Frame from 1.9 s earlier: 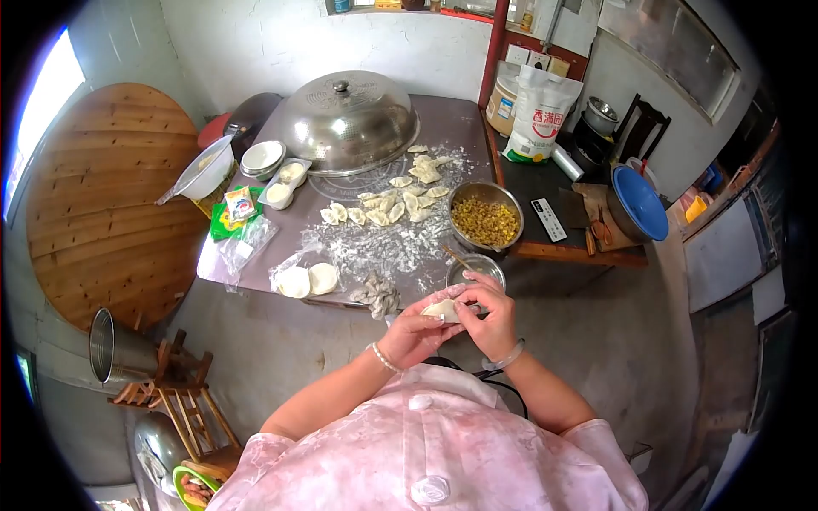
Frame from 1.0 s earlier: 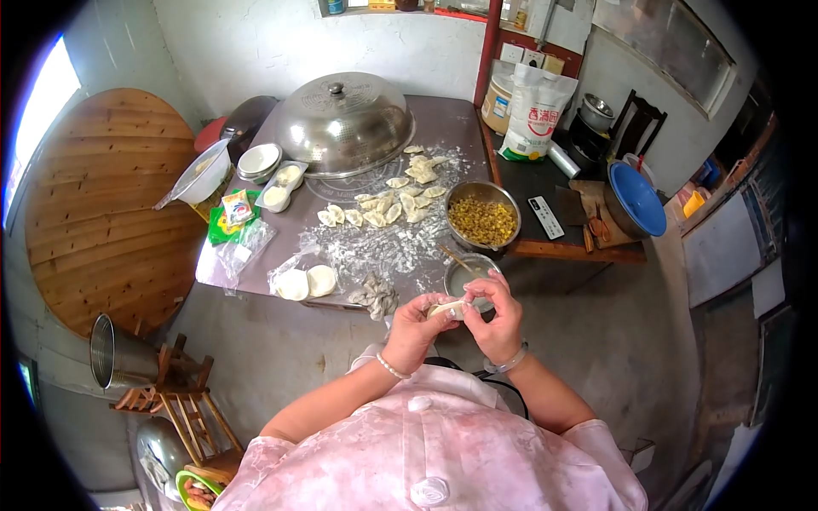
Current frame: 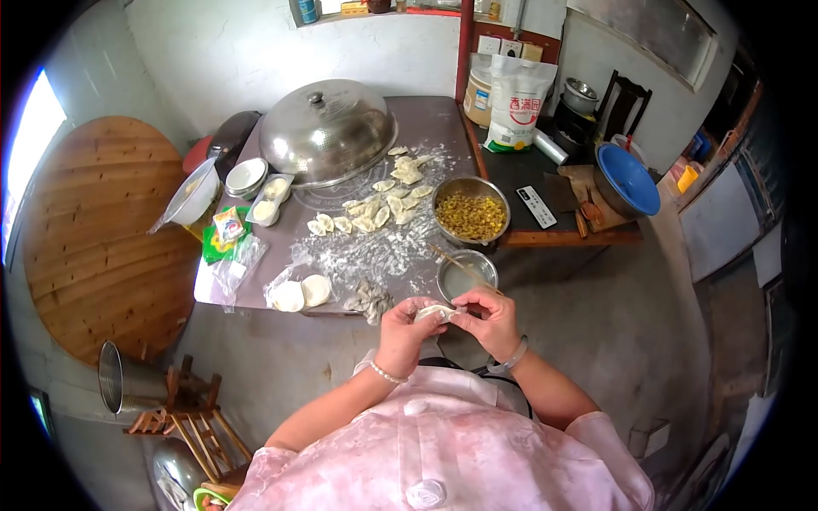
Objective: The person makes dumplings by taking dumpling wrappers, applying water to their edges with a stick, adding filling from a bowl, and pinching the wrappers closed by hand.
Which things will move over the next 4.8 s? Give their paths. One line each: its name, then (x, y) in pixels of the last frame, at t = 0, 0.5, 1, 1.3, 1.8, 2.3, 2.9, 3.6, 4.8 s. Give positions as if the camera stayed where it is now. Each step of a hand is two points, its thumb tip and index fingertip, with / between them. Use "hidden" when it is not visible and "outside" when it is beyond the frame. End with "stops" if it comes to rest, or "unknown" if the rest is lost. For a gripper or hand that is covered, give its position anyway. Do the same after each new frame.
folded dumpling: (436, 313) (435, 317) (441, 320) (436, 321) (445, 315) (440, 320) (444, 320) (447, 317) (456, 311)

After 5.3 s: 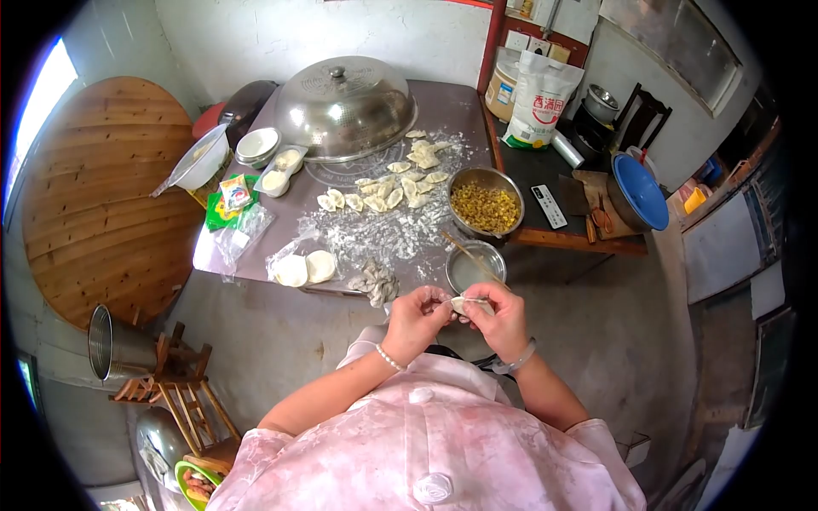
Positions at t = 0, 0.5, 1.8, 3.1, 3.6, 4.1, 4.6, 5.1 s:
folded dumpling: (469, 305) (468, 311) (445, 289) (325, 214) (320, 211) stops
left hand: (448, 306)/(450, 302) (453, 313)/(453, 309) (448, 303)/(447, 288) (330, 219)/(329, 220) (321, 212)/(322, 211) (299, 270)/(296, 267) (300, 277)/(291, 257) (299, 275)/(294, 258)
right hand: (465, 306)/(466, 297) (463, 311)/(461, 303) (445, 277)/(442, 274) (458, 299)/(452, 295) (460, 305)/(455, 301) (465, 295)/(459, 291) (467, 298)/(462, 294) unknown

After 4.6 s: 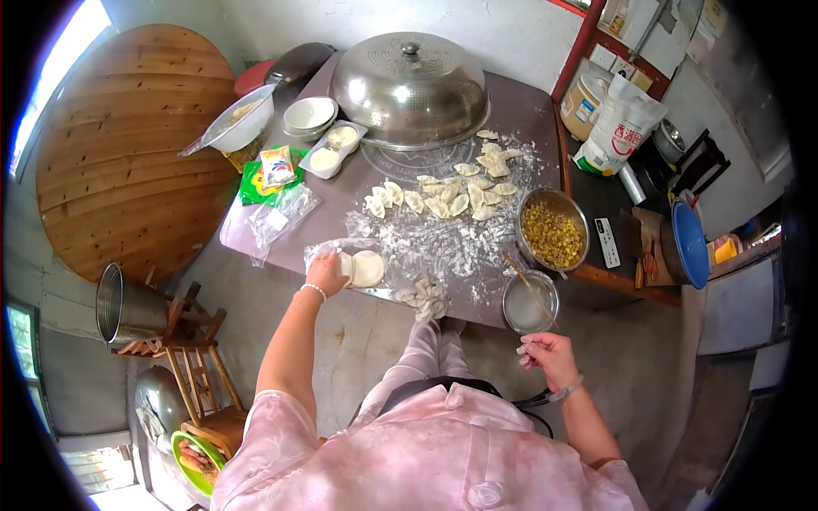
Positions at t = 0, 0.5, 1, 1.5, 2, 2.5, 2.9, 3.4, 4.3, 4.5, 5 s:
round dumpling wrapper: hidden hidden hidden hidden (333, 273) (338, 269) (336, 270) (334, 270) (465, 314) (475, 327) (506, 338)
small stack of dumpling wrappers: (340, 266) (340, 271) (337, 268) (360, 254) (373, 258) stops
left hand: (343, 277)/(335, 253) (341, 275)/(338, 254) (337, 267)/(334, 254) (357, 252)/(356, 248) (344, 250)/(345, 246) (333, 265)/(331, 261) (332, 266)/(329, 263) (331, 259)/(330, 257) (452, 297)/(455, 292) (465, 317)/(466, 315) (442, 320)/(457, 317)

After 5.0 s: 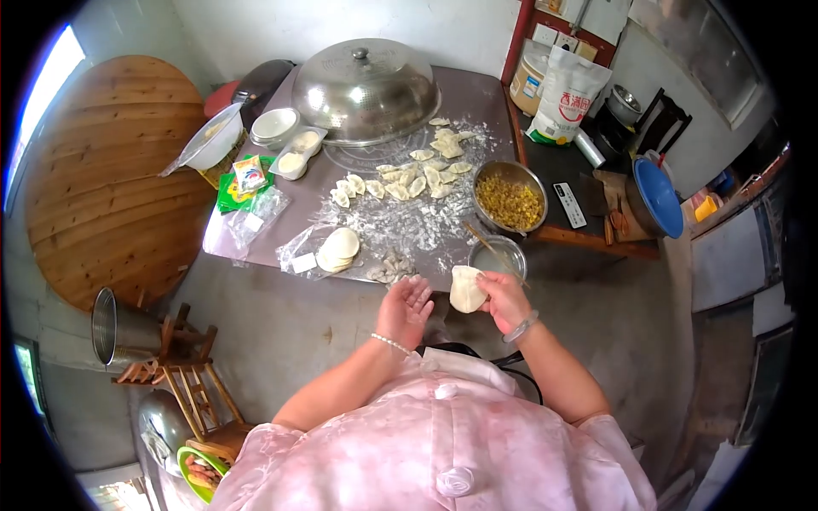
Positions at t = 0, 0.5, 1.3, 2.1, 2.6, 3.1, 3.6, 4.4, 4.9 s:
round dumpling wrapper: (467, 289) (425, 293) (447, 298) (416, 293) (433, 301) (434, 299) (431, 298) (429, 302) (427, 304)
left hand: (404, 279)/(420, 278) (390, 259)/(438, 252) (409, 264)/(464, 263) (409, 277)/(420, 264) (430, 285)/(441, 277) (429, 282)/(441, 276) (426, 281)/(436, 275) (424, 285)/(434, 278) (423, 287)/(432, 280)
right hand: (477, 276)/(465, 277) (477, 282)/(475, 261) (473, 287)/(458, 287) (528, 259)/(528, 255) (526, 229)/(528, 237) (530, 220)/(525, 222) (546, 244)/(545, 245) (514, 275)/(514, 272) (518, 263)/(518, 263)

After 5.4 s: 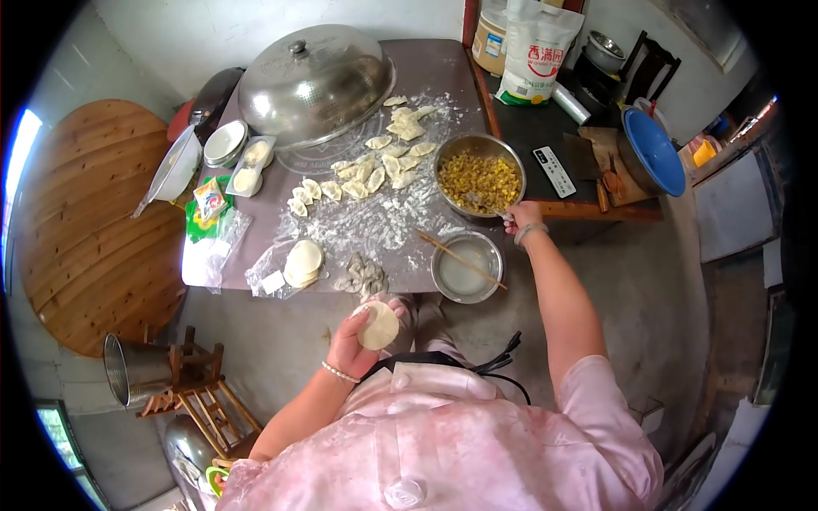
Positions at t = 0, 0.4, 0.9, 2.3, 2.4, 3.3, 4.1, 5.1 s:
round dumpling wrapper: (376, 324) (381, 326) (384, 326) (386, 326) (384, 323) (390, 318) (429, 216) (429, 218)
metal spoon: (492, 208) (491, 210) (495, 220) (495, 202) (490, 205) (486, 219) (470, 223) (467, 218)
left hand: (366, 310)/(382, 295) (372, 310)/(388, 297) (376, 311)/(391, 297) (372, 307)/(392, 294) (364, 304)/(389, 291) (362, 295)/(397, 286) (395, 192)/(435, 187) (405, 198)/(434, 194)
right hand: (508, 204)/(506, 208) (509, 207)/(505, 213) (513, 217)/(510, 225) (508, 212)/(507, 216) (501, 216)/(500, 218) (502, 227)/(501, 228) (496, 236)/(493, 245) (497, 240)/(491, 243)

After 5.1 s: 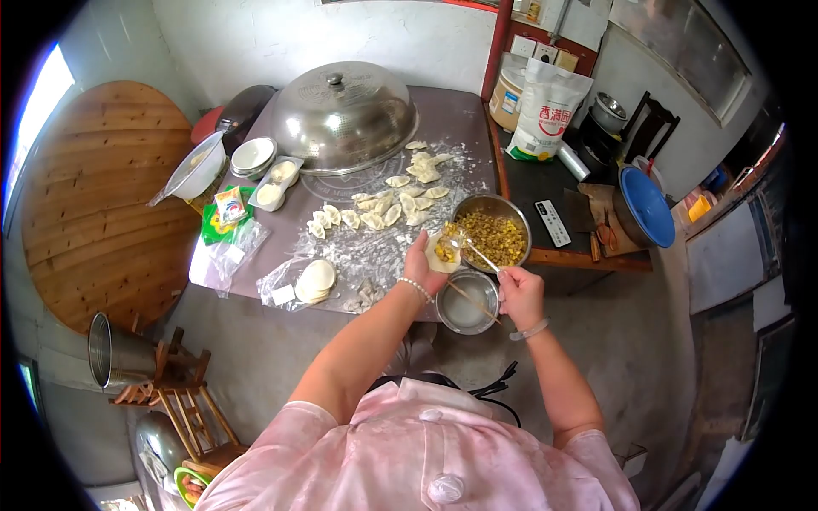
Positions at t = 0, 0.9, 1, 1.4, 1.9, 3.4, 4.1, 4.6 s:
round dumpling wrapper: (442, 252) (394, 313) (394, 318) (387, 323) (398, 322) (427, 318) (429, 320) (427, 327)
metal spoon: (477, 253) (501, 272) stops
wooden stick: (473, 301) (473, 301) (462, 291) (477, 296) (486, 315) (472, 337) (468, 337) (484, 324)
left hand: (424, 231)/(449, 231) (369, 288)/(403, 284) (368, 292)/(402, 289) (362, 298)/(395, 295) (368, 296)/(405, 290) (399, 295)/(434, 287) (400, 293)/(439, 291) (399, 296)/(442, 297)
right hand: (501, 272)/(496, 275) (484, 286)/(489, 287) (474, 297)/(480, 294) (497, 308)/(490, 303) (508, 322)/(499, 316) (507, 352)/(499, 335) (506, 349)/(500, 334) (514, 335)/(509, 322)

